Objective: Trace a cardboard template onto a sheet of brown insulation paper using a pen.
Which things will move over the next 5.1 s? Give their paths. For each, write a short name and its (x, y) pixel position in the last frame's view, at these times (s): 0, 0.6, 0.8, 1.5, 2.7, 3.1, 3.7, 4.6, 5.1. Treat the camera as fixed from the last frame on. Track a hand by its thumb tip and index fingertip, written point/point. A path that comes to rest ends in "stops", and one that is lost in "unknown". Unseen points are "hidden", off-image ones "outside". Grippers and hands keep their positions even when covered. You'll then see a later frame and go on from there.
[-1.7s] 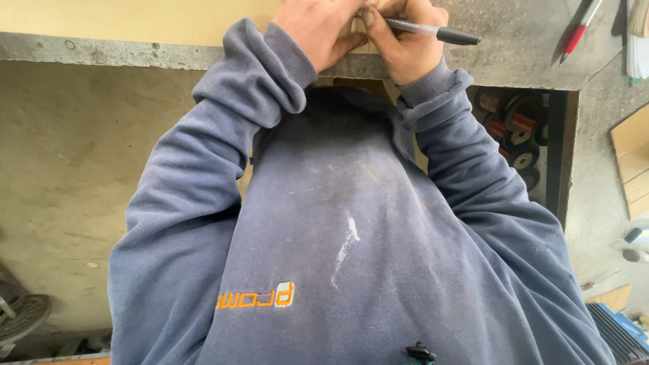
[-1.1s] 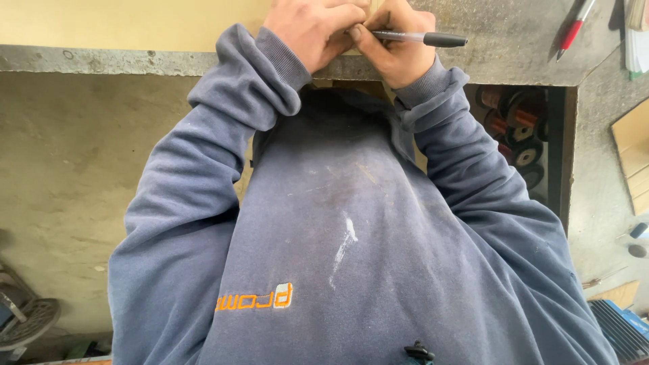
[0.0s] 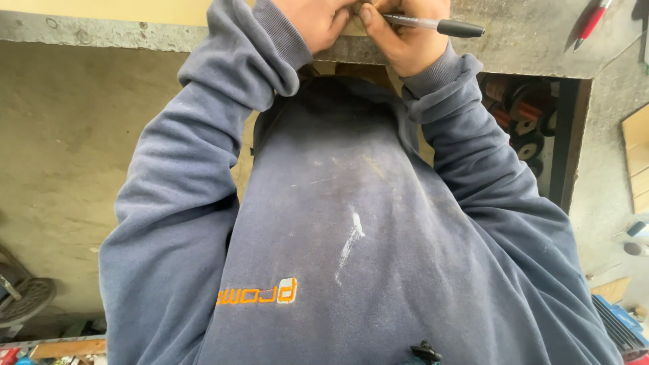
clear pen with black cap: (422, 22) (422, 21) (421, 20) (419, 22) (428, 23) (429, 24) (442, 27) (466, 32) (426, 53)
small curved cardboard template: hidden hidden hidden hidden hidden hidden hidden outside (384, 24)
right hand: (368, 11)/(371, 13) (367, 12)/(370, 12) (368, 10)/(370, 15) (363, 13)/(366, 17) (368, 19)/(374, 26) (372, 23)/(379, 31) (382, 23)/(398, 32) (434, 4)/outside (412, 48)/(402, 18)

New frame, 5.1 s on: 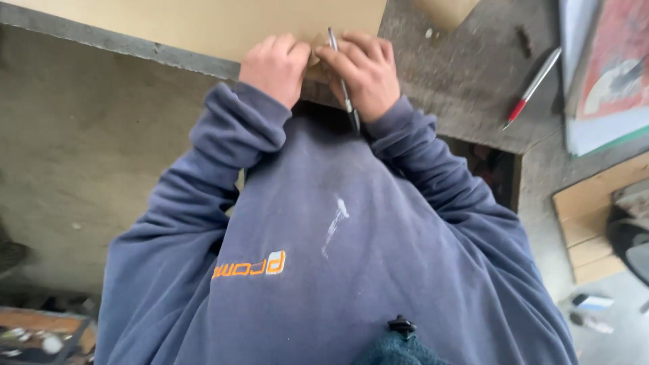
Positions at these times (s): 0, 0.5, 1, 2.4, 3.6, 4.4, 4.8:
clear pen with black cap: (344, 81) (339, 72) (338, 60) (310, 51) (296, 45) (296, 47) (305, 62)
small curved cardboard template: (313, 58) (282, 55) (247, 51) (250, 53) hidden hidden (248, 42)
left hand: (300, 63)/(298, 58) (244, 66)/(254, 54) (240, 60)/(245, 46) (244, 60)/(250, 48) (245, 58)/(259, 44) (248, 59)/(257, 48) (250, 58)/(259, 46)
right hand: (335, 77)/(321, 51) (323, 31)/(323, 14) (303, 32)/(302, 26) (266, 31)/(283, 39) (253, 27)/(271, 33) (255, 29)/(274, 38) (267, 39)/(283, 47)

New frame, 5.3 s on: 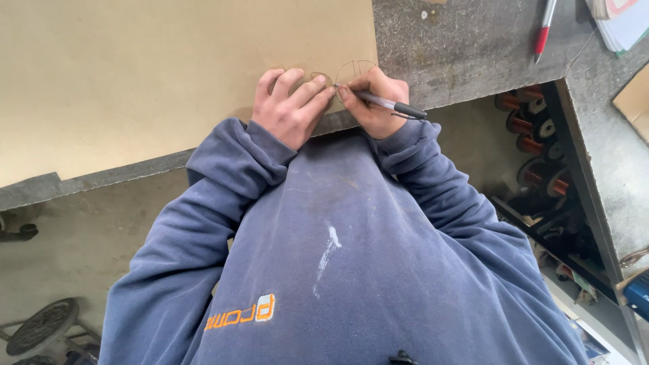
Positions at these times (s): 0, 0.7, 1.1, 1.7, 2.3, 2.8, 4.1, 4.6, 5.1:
clear pen with black cap: (381, 101) (382, 108) (376, 127) (368, 134) (376, 123) (367, 128) (405, 107) (373, 94) (373, 96)
left hand: (323, 99)/(329, 85) (321, 101)/(328, 88) (321, 102)/(327, 89) (320, 102)/(327, 91) (316, 99)/(329, 89) (317, 96)/(329, 97) (325, 102)/(322, 94) (320, 102)/(335, 60) (320, 104)/(335, 61)
right hand: (339, 87)/(355, 88) (340, 94)/(356, 94) (338, 112)/(353, 110) (329, 120)/(342, 118) (334, 113)/(349, 111) (330, 108)/(345, 110) (357, 96)/(370, 99) (328, 91)/(347, 92) (327, 91)/(346, 93)

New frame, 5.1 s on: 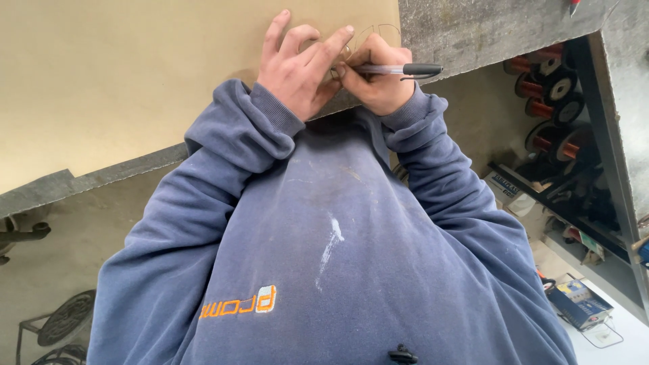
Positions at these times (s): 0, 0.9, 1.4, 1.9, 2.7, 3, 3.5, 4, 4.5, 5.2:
clear pen with black cap: (387, 69) (361, 91) (369, 90) (368, 94) (390, 82) (404, 68) (393, 42) (398, 44) stops
small curved cardboard template: (341, 57) hidden hidden hidden (339, 89) (344, 72) (347, 41) stops
left hand: (330, 80)/(345, 30) (327, 105)/(339, 64) (331, 105)/(344, 70) (331, 107)/(341, 75) (337, 101)/(336, 92) (342, 90)/(341, 81) (341, 68)/(347, 58) stops
right hand: (337, 65)/(358, 66) (333, 94)/(341, 89) (338, 94)/(345, 88) (336, 98)/(343, 91) (351, 89)/(360, 88) (359, 71)/(369, 70) (348, 44)/(362, 46) (350, 43)/(365, 44) (353, 40)/(366, 43) (354, 37)/(366, 39)

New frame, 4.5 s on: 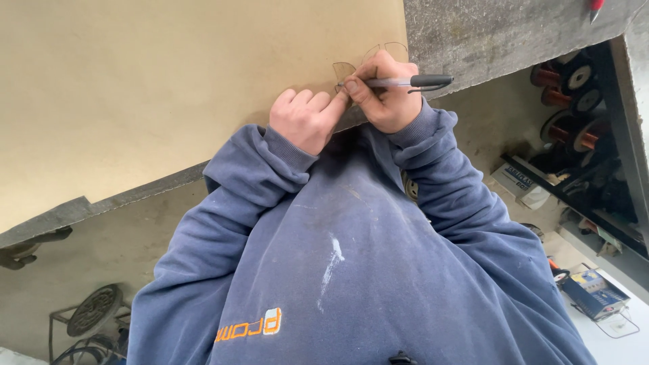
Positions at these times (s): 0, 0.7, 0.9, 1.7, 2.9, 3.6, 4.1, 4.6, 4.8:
clear pen with black cap: (396, 82) (397, 83) (395, 85) (395, 83) (389, 88) (389, 88) (425, 74) (459, 95) (439, 101)
small curved cardboard template: (344, 75) (343, 75) (343, 81) (343, 83) (341, 84) (342, 84) (340, 83) (317, 109) (294, 102)
left hand: (333, 110)/(345, 94) (335, 110)/(345, 96) (335, 110)/(348, 92) (337, 109)/(348, 92) (338, 106)/(344, 98) (341, 105)/(341, 103) (339, 109)/(344, 95) (307, 131)/(313, 112) (299, 134)/(295, 108)
right hand: (346, 79)/(361, 80) (347, 76)/(361, 76) (346, 76)/(361, 70) (346, 75)/(361, 66) (343, 75)/(358, 70) (343, 77)/(357, 70) (376, 64)/(386, 58) (428, 75)/(427, 61) (411, 81)/(409, 69)

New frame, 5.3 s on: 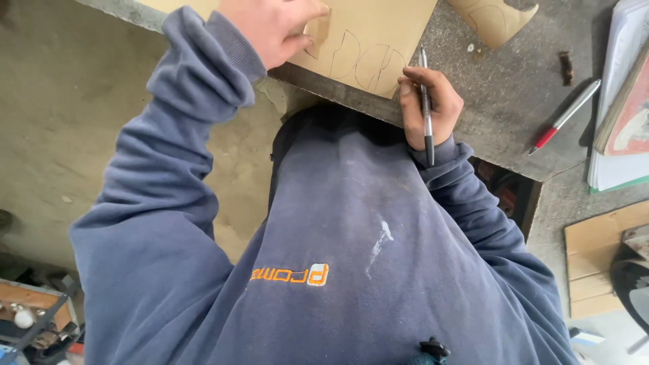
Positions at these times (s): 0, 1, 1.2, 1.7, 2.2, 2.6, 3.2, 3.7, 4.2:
clear pen with black cap: (426, 105) (444, 96) (441, 92) (415, 98) (409, 97) (406, 98) (402, 100) stops
small curved cardboard template: (317, 30) (347, 56) (346, 63) (355, 66) (356, 66) (357, 66) (357, 72) stops
left hand: (305, 36)/(318, 9) (331, 66)/(342, 53) (333, 72)/(342, 61) (342, 76)/(348, 64) (343, 81)/(349, 65) (345, 79)/(347, 66) (343, 81)/(349, 68) stops
right hand: (408, 82)/(411, 71) (415, 65)/(418, 52) (402, 67)/(405, 60) (381, 72)/(396, 72) (379, 71)/(393, 74) (374, 69)/(389, 72) (371, 71)/(386, 74) (369, 76)/(382, 78) (367, 77)/(381, 82)

